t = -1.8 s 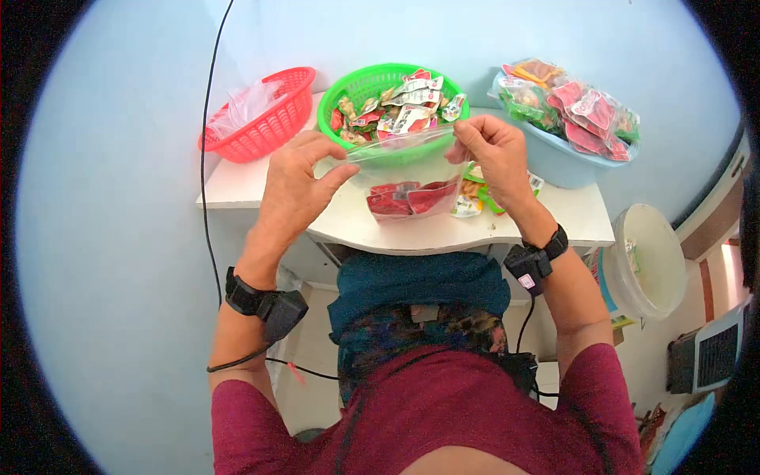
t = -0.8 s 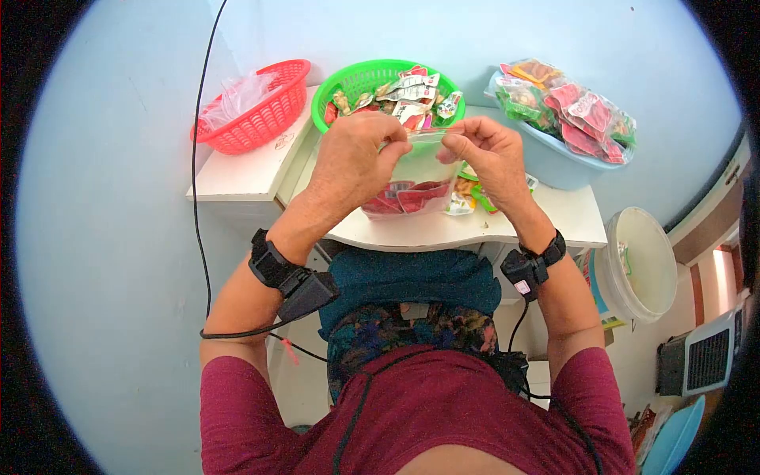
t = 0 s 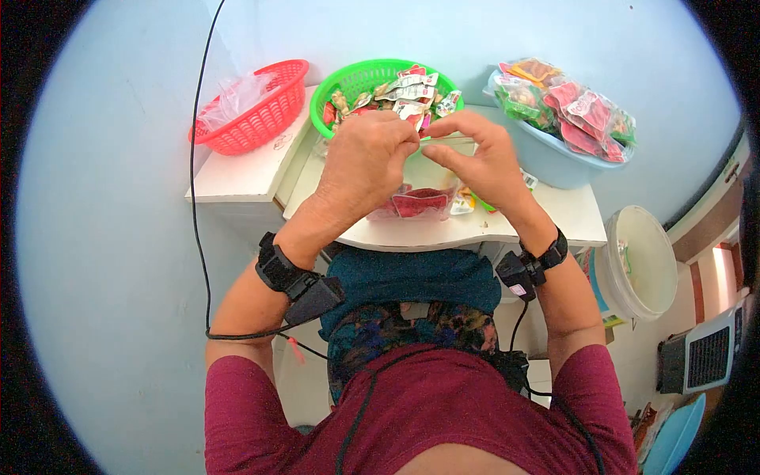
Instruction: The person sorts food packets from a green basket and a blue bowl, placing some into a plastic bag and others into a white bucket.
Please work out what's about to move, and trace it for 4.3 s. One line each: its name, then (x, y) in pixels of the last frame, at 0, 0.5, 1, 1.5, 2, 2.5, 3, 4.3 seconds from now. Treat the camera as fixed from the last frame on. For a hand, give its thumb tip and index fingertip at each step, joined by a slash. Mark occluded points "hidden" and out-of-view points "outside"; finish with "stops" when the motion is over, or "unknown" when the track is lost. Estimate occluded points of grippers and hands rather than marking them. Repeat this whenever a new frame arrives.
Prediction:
clear zip bag of red food packets: (416, 185) (405, 186) (403, 187) (402, 186) (404, 182) (405, 180) (408, 181) (410, 214)
left hand: (410, 145)/(409, 141) (367, 148)/(360, 142) (358, 156)/(353, 150) (337, 164)/(331, 160) (363, 184)/(358, 164) (363, 176)/(374, 178) (361, 180)/(369, 190) (390, 225)/(395, 205)
right hand: (430, 144)/(431, 130) (441, 143)/(440, 142) (448, 142)/(448, 142) (462, 137)/(465, 143) (464, 130)/(467, 141) (450, 179)/(449, 149) (445, 178)/(437, 196) (440, 239)/(438, 187)

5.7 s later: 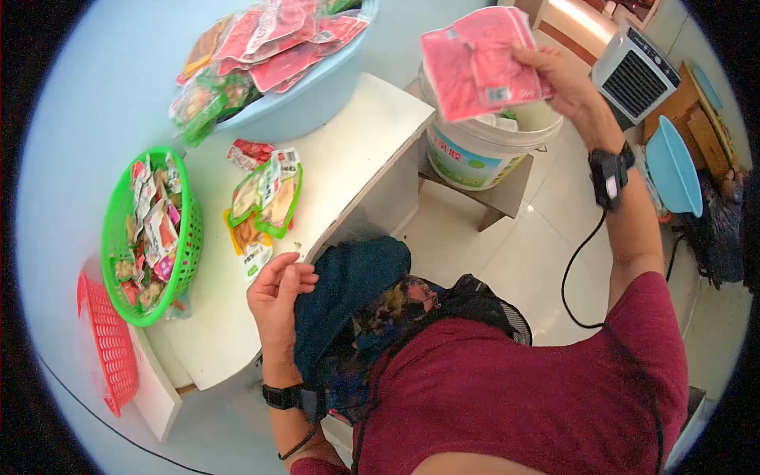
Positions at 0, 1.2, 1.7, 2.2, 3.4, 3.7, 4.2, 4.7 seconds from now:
clear zip bag of red food packets: (482, 63) (488, 96) (481, 99) (494, 97) stops
right hand: (513, 48)/(500, 54) (491, 68)/(489, 63) (492, 100)/(490, 91) (396, 93)/(411, 87) (251, 217)/(238, 188) stops

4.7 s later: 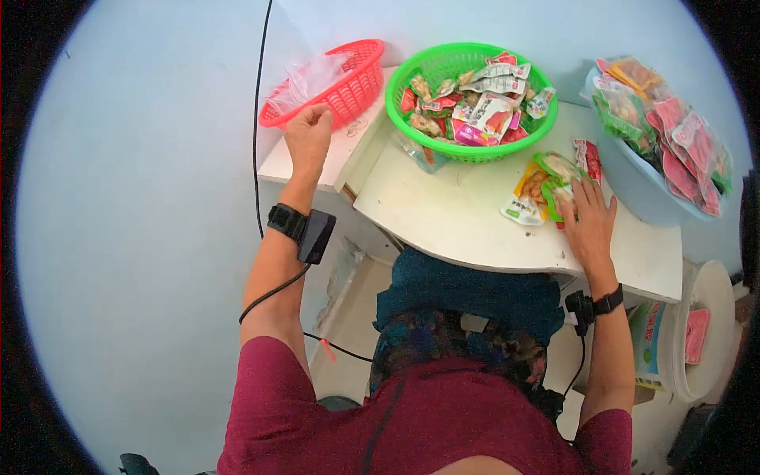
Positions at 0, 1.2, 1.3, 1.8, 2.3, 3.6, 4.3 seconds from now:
empty clear zip bag: (309, 78) (298, 47) (293, 50) (427, 229) (400, 265) (435, 302) (458, 293)
left hand: (328, 110)/(328, 109) (293, 64)/(289, 66) (282, 75)/(282, 74) (349, 247)/(355, 244) (336, 272)/(339, 267) (365, 293)/(366, 293) (383, 308)/(385, 303)
right hand: (564, 203)/(578, 181) (565, 204)/(578, 181) (567, 203)/(581, 181) (535, 231)/(527, 223) (472, 300)/(475, 292) (502, 314)/(500, 303) (560, 258)/(552, 246)

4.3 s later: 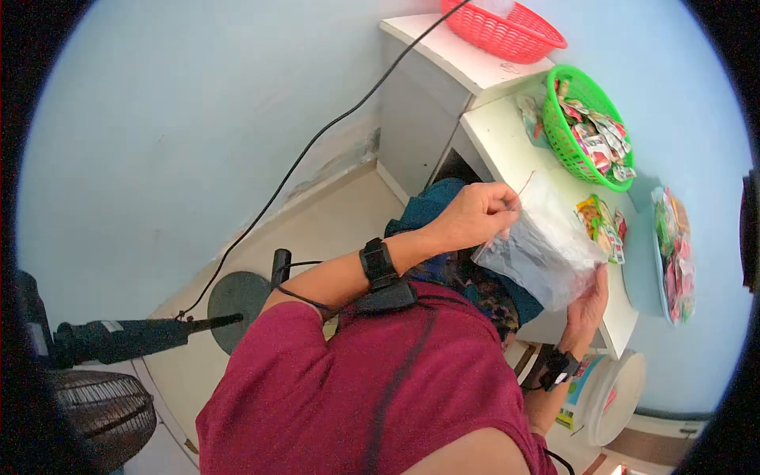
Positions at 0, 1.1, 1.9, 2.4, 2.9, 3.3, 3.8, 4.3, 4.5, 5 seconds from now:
empty clear zip bag: (543, 243) (543, 246) (591, 202) (595, 198) (589, 214) (594, 215) (552, 219) (562, 219) (558, 214) (551, 168)
left hand: (515, 217)/(516, 214) (513, 206)/(510, 208) (554, 233)/(572, 219) (554, 242)/(567, 224) (559, 245)/(555, 228) (552, 241)/(558, 226) (546, 188)/(550, 178) (551, 235)/(560, 230) (554, 242)/(571, 235) (535, 227)/(545, 219)
right hand: (604, 268)/(597, 258) (611, 272)/(611, 267) (587, 226)/(576, 209) (591, 224)/(581, 218) (579, 225)/(571, 231) (570, 227)/(562, 237) (550, 241)/(557, 251) (585, 239)/(596, 234) (582, 241)/(591, 236) (565, 231)/(570, 228)

